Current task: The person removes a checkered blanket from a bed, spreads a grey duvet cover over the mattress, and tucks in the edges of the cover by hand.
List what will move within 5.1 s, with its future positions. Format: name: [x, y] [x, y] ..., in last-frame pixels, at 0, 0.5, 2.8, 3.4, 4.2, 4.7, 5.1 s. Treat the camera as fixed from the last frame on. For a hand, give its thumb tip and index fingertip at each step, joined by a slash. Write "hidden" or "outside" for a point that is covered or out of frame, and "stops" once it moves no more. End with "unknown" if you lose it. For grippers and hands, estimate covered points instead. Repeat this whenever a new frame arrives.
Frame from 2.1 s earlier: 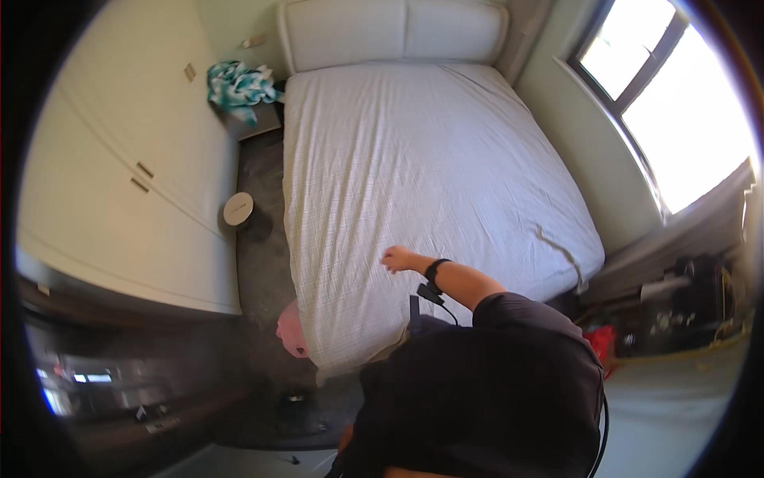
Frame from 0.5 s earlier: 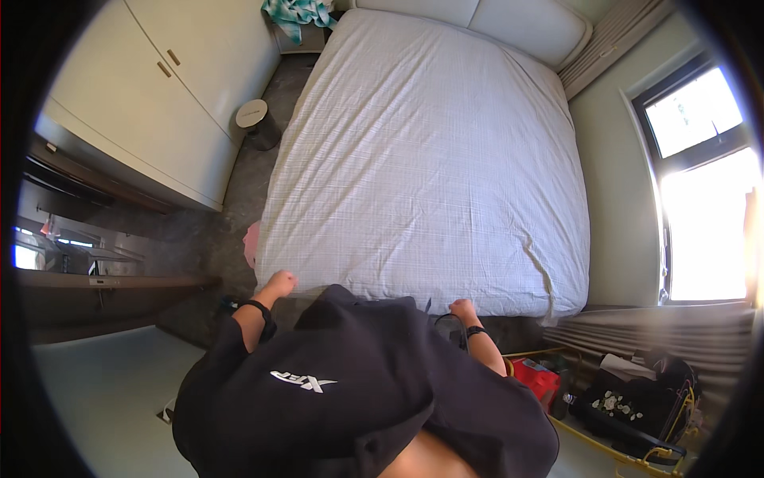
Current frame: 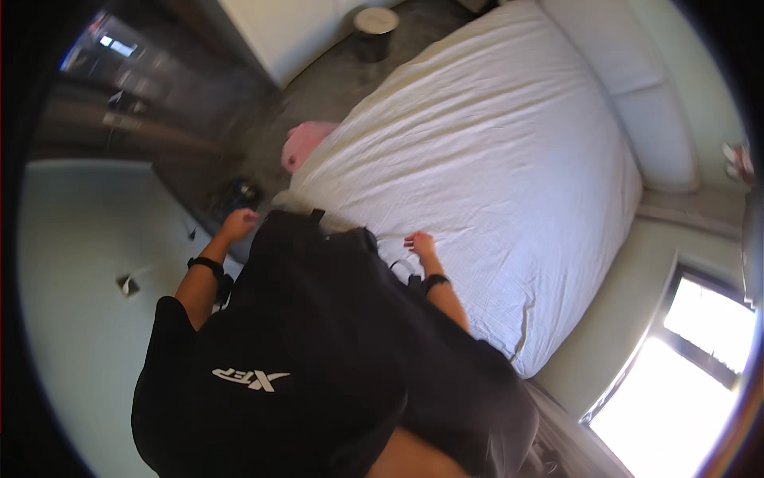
grey duvet cover: [501, 185] [501, 185] [501, 185] [501, 185] [558, 56] [532, 46] [514, 41]
left hand: [253, 226]/[254, 219] [220, 231]/[221, 229] outside outside [517, 3]/[515, 5] [512, 1]/[514, 3] outside/[508, 2]
right hand: [411, 235]/[406, 237] [344, 210]/[345, 212] outside outside/[530, 3] [524, 2]/[529, 7] [525, 3]/[534, 11] [523, 4]/[525, 11]

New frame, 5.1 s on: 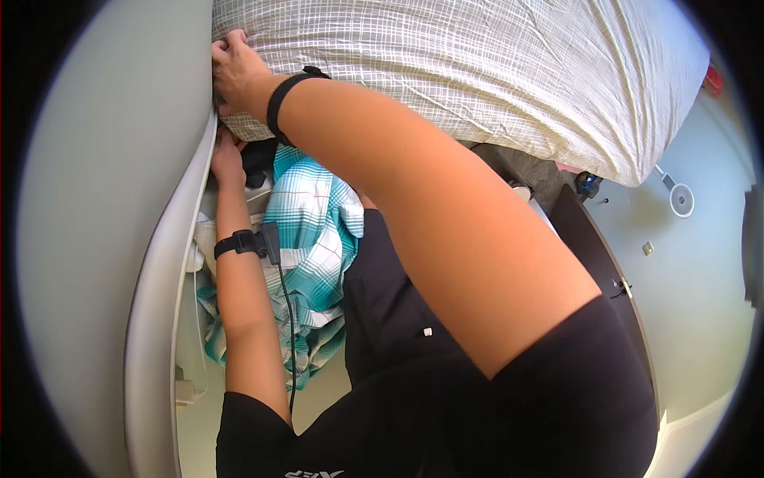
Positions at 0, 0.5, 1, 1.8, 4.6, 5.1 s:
grey duvet cover: [513, 42] [501, 15] outside outside outside outside
left hand: [224, 124]/[227, 116] [226, 120]/[218, 114] [236, 156]/[230, 157] [259, 163]/[256, 165] [689, 322]/[693, 318] [593, 173]/[588, 163]
right hand: [224, 99]/[230, 70] [218, 94]/[211, 83] [413, 95]/[415, 73] [493, 152]/[492, 153] unknown

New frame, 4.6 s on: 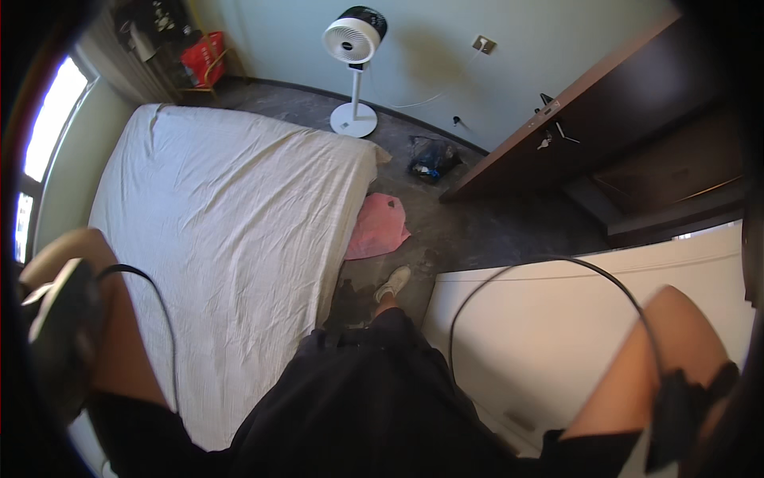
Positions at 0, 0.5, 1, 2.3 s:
left hand: [118, 243]/[121, 150] [337, 287]/[332, 288] [353, 101]/[355, 112] [265, 93]/[262, 101]

